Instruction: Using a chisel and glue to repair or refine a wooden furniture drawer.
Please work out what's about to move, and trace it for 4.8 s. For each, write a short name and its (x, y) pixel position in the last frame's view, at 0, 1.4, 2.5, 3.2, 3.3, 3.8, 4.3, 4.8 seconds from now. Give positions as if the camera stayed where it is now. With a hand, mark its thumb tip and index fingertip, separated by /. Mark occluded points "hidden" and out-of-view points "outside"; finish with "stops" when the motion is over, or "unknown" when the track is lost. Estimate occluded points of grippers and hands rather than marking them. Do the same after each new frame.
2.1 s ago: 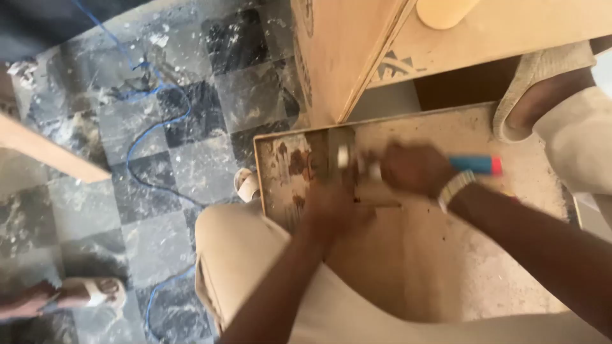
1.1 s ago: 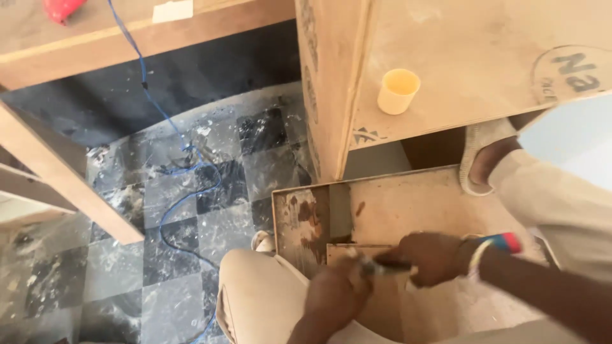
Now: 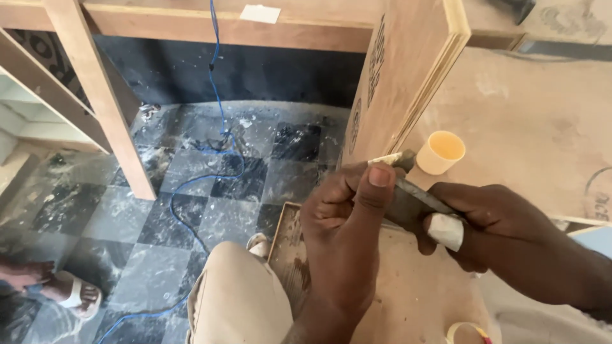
chisel with blue and red handle: (426, 210) (455, 219) (455, 225) (460, 233) (467, 242) (464, 250) stops
left hand: (377, 172)/(400, 178) (442, 226)/(439, 184) (393, 207)/(403, 179) (376, 217)/(405, 183) (385, 220)/(410, 187) (400, 222)/(422, 199) (406, 221)/(426, 204) (403, 223)/(431, 212)
right hand: (428, 227)/(432, 231) (453, 243)/(447, 242) (456, 246)/(460, 249) (460, 250)/(454, 246) (460, 261)/(446, 246) (495, 258)/(436, 239) (480, 258)/(435, 240) (463, 268)/(444, 247)

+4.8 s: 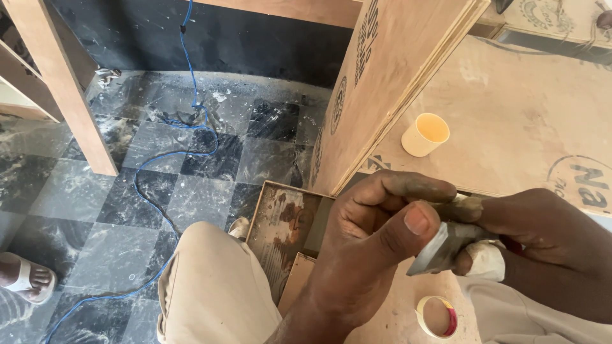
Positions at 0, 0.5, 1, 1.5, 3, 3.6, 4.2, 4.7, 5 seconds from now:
chisel with blue and red handle: (457, 241) (456, 240) (454, 240) (459, 238) (469, 259) (461, 261) stops
left hand: (418, 211)/(442, 201) (419, 205)/(442, 204) (415, 201)/(438, 203) (406, 239)/(437, 197) (418, 264)/(444, 222) (398, 233)/(452, 204) (410, 267)/(450, 214) (409, 265)/(442, 216) (412, 266)/(445, 211)
right hand: (456, 259)/(438, 238) (471, 247)/(441, 238) (459, 254)/(442, 244) (465, 256)/(447, 235) (467, 268)/(453, 250) (472, 235)/(457, 248) (455, 261)/(457, 259) (462, 242)/(458, 257) (463, 227)/(454, 252)

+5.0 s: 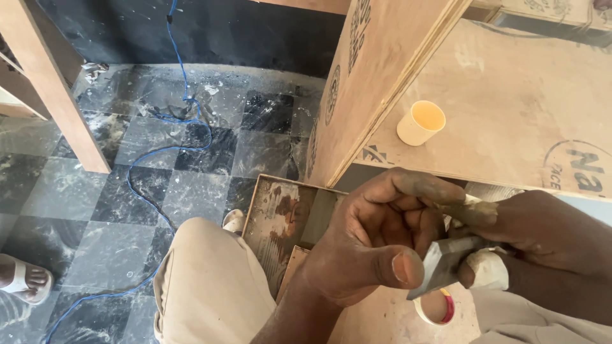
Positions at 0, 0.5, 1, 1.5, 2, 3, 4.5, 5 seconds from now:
chisel with blue and red handle: (456, 254) (455, 255) (449, 261) (446, 263) (448, 261) (443, 250) (446, 255) (444, 255)
left hand: (403, 265)/(438, 205) (409, 266)/(445, 198) (409, 278)/(444, 198) (411, 271)/(449, 199) (409, 270)/(439, 206) (410, 249)/(438, 193) (420, 260)/(430, 203) (419, 258)/(434, 196)
right hand: (459, 220)/(451, 245) (459, 268)/(442, 255) (464, 269)/(435, 248) (458, 276)/(447, 272) (462, 276)/(452, 267) (457, 269)/(450, 265) (448, 250)/(449, 270) (454, 249)/(450, 266)

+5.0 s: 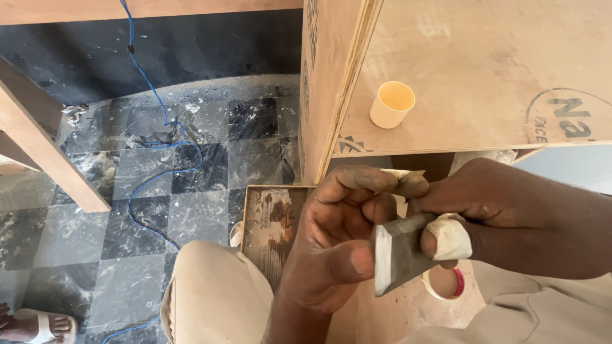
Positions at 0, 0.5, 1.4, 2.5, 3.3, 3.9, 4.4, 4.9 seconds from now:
chisel with blue and red handle: (413, 241) (411, 237) (429, 232) (430, 246) (435, 255) (437, 260) (437, 264) (437, 258)
left hand: (364, 255)/(387, 184) (360, 251)/(387, 176) (343, 227)/(393, 185) (363, 249)/(391, 192) (369, 285)/(405, 168) (373, 292)/(410, 173) stops
right hand: (419, 233)/(424, 250) (421, 228)/(407, 239) (427, 237)/(413, 222) (433, 253)/(427, 243) (440, 261)/(446, 255) (443, 264)/(463, 256) (445, 269)/(461, 262) (442, 265)/(458, 259)

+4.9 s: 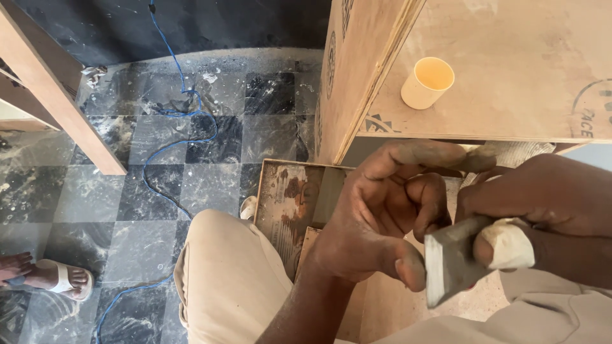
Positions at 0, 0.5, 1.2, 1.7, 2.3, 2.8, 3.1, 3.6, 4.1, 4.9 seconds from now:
chisel with blue and red handle: (463, 248) (461, 241) (468, 256) (459, 267) (465, 284) (471, 272) (471, 273) (468, 264) (463, 264) (462, 265)
left hand: (408, 274)/(449, 154) (403, 269)/(442, 152) (395, 278)/(449, 145) (383, 312)/(467, 135) (403, 326)/(469, 158) (405, 312)/(464, 150) (404, 309)/(474, 151) (399, 309)/(466, 157) (394, 315)/(479, 115) (389, 295)/(451, 109)
right hand: (471, 256)/(485, 252) (465, 239)/(483, 239) (478, 264)/(491, 252) (463, 268)/(456, 265) (487, 286)/(506, 273) (488, 273)/(508, 262) (488, 273)/(504, 262) (488, 262)/(508, 251) (473, 264)/(472, 261) (475, 267)/(475, 258)

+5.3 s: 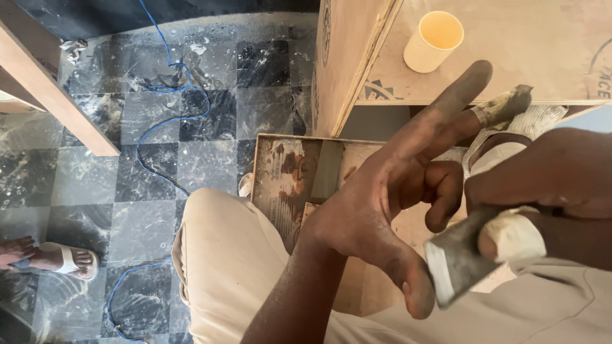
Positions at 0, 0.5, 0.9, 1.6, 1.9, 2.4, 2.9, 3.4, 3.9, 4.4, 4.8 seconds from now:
chisel with blue and red handle: (469, 247) (471, 246) (467, 197) (438, 140) (443, 167) (426, 156) (402, 154) (400, 183) (390, 216) (402, 195) (401, 208)
left hand: (399, 308)/(429, 118) (408, 296)/(448, 77) (392, 214)/(395, 70) (296, 177)/(288, 112) (291, 205)/(286, 171) (321, 189)/(312, 169) (341, 186)/(338, 151) (351, 167)/(341, 134) (354, 176)/(343, 145) (350, 176)/(338, 146) (352, 182)/(339, 151)
right hand: (488, 248)/(502, 237) (484, 247)/(503, 234) (468, 203)/(488, 197) (451, 149)/(419, 127) (446, 181)/(423, 150) (430, 173)/(398, 148) (363, 160)/(343, 143) (357, 190)/(342, 178) (364, 188)/(350, 175) (365, 191)/(354, 178) (356, 178)/(348, 165)

